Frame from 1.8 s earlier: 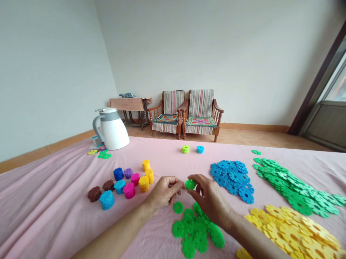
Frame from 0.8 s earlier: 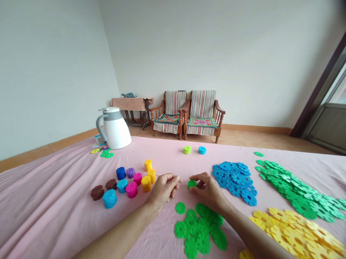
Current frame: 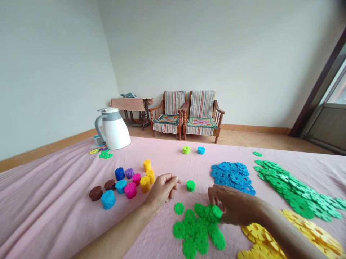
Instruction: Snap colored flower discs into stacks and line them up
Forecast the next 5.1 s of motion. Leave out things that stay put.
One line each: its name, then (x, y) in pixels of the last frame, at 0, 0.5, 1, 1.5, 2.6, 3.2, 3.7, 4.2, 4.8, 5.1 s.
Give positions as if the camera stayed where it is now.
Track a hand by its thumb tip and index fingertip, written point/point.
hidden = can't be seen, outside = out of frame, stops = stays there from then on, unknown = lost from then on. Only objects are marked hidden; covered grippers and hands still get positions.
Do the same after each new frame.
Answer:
green flower disc: (217, 211) (207, 193) (192, 183) (191, 184) (190, 184) (190, 184) hidden hidden hidden hidden
green flower disc: hidden hidden hidden hidden (213, 211) (202, 188) (192, 179) (190, 182) stops
right hand: (228, 219)/(214, 208) (217, 199)/(210, 194) (194, 186)/(193, 181) (192, 187)/(192, 181) (220, 222)/(208, 208) (207, 193)/(203, 188) (192, 183)/(191, 178) (190, 185)/(190, 180) (192, 183)/(191, 178) (218, 213)/(206, 205)

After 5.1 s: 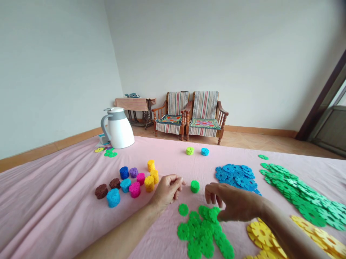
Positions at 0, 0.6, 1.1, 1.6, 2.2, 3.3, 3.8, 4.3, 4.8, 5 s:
green flower disc: (215, 212) (211, 204) (197, 182) (195, 183) (195, 184) hidden hidden hidden hidden hidden
green flower disc: hidden hidden hidden hidden hidden (205, 212) (205, 212) (205, 212) (202, 190) (194, 186)
left hand: (185, 178)/(185, 185) (185, 178)/(185, 185) (184, 178)/(186, 185) (184, 178)/(186, 184) (184, 178)/(186, 185) (184, 179)/(186, 185) (184, 178)/(186, 184) (184, 178)/(185, 185) (190, 184)/(187, 190) (192, 186)/(191, 190)
right hand: (224, 216)/(211, 207) (219, 211)/(209, 203) (200, 186)/(200, 179) (196, 187)/(198, 181) (213, 205)/(204, 201) (199, 185)/(198, 181) (200, 183)/(199, 181) (214, 215)/(203, 210) (206, 192)/(205, 190) (197, 188)/(197, 186)

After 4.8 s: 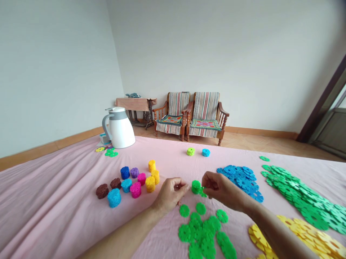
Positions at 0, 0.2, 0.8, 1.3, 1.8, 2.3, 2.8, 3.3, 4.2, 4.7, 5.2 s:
green flower disc: (203, 191) (196, 187) (192, 188) (200, 178) (196, 184) (196, 184) hidden hidden hidden hidden hidden
green flower disc: (201, 209) (201, 209) (201, 209) (201, 209) (201, 209) (201, 209) (196, 187) (196, 179) (196, 184) stops
left hand: (191, 185)/(188, 191) (193, 187)/(192, 191) (191, 184)/(187, 193) (185, 177)/(187, 185) (185, 178)/(188, 187) (185, 178)/(188, 186) (196, 191)/(193, 194) (190, 182)/(190, 190) (183, 192)/(190, 194) (185, 194)/(194, 194) (184, 194)/(192, 195)
right hand: (208, 193)/(206, 192) (199, 189)/(198, 188) (192, 196)/(186, 187) (200, 182)/(200, 177) (197, 187)/(195, 179) (211, 211)/(201, 203) (200, 194)/(196, 188) (197, 185)/(194, 177) (198, 193)/(194, 175) (201, 194)/(194, 175) (215, 203)/(209, 198)

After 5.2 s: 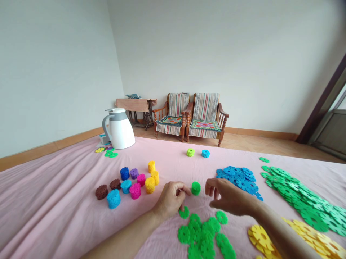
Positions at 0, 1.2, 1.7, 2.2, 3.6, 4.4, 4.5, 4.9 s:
green flower disc: (221, 217) (191, 187) (196, 183) (195, 184) hidden hidden hidden hidden
left hand: (183, 195)/(192, 196) (188, 181)/(188, 194) (186, 188)/(190, 187) (185, 191)/(190, 179) (185, 196)/(191, 176) stops
right hand: (215, 204)/(208, 199) (194, 192)/(189, 185) (197, 189)/(195, 182) (209, 188)/(203, 184) (208, 188)/(200, 184) (207, 191)/(197, 183) (207, 191)/(198, 183) (207, 187)/(199, 181)

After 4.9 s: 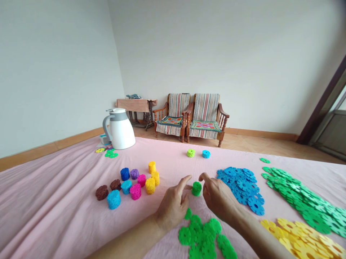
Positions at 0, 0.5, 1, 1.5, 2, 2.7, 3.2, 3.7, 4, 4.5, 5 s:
left hand: (186, 197)/(193, 177) (186, 197)/(193, 176) (185, 197)/(193, 177) (185, 198)/(193, 177) (185, 197)/(193, 176) (191, 202)/(201, 201) (189, 202)/(200, 204) (189, 202)/(200, 201) (186, 195)/(193, 187) (186, 197)/(191, 174) (181, 196)/(187, 182)
right hand: (208, 188)/(199, 182) (206, 188)/(198, 182) (207, 188)/(199, 182) (208, 190)/(199, 182) (210, 193)/(204, 193) (208, 175)/(200, 171) (204, 174)/(197, 174) (203, 177)/(196, 175) (202, 183)/(200, 175) (200, 196)/(195, 179) (201, 196)/(195, 179)

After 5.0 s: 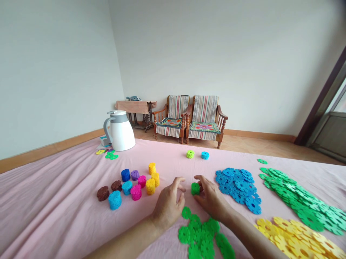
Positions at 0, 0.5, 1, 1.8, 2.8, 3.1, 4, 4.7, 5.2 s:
stack of green flower discs: (195, 189) (187, 185) (169, 176) (165, 173) stops
green flower disc: hidden hidden hidden (185, 235) (185, 224) (187, 220) (187, 211) (197, 206) (202, 209)
green flower disc: hidden hidden hidden hidden (211, 220) (212, 220) (204, 207) (203, 211) (203, 211)
left hand: (181, 196)/(186, 182) (171, 206)/(177, 201) (163, 211)/(169, 211) (169, 210)/(175, 210) (187, 235)/(190, 221) (189, 231)/(193, 217) (188, 218)/(195, 207) (195, 213)/(201, 204) (198, 207)/(203, 200)
right hand: (201, 196)/(194, 179) (191, 191)/(186, 176) (172, 181)/(169, 168) (191, 182)/(186, 178) (218, 228)/(208, 217) (219, 227)/(213, 220) (210, 212)/(200, 205) (221, 200)/(215, 199) (226, 212)/(225, 217)

